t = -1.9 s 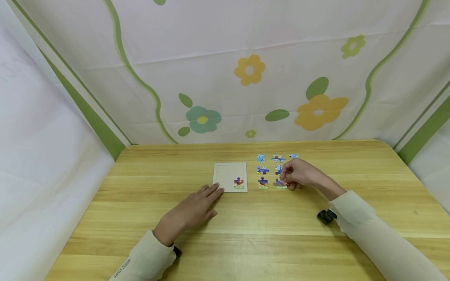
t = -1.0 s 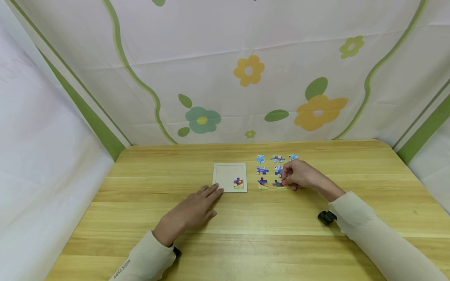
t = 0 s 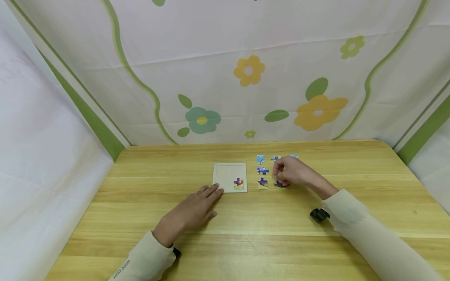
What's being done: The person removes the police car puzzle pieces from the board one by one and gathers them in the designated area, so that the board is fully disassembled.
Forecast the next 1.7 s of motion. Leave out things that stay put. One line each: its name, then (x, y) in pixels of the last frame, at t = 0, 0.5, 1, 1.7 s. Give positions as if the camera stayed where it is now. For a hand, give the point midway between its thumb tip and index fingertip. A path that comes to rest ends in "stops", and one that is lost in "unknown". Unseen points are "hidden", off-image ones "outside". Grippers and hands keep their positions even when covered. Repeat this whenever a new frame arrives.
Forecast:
right hand: (277, 178) (255, 176) (241, 180) (240, 181)

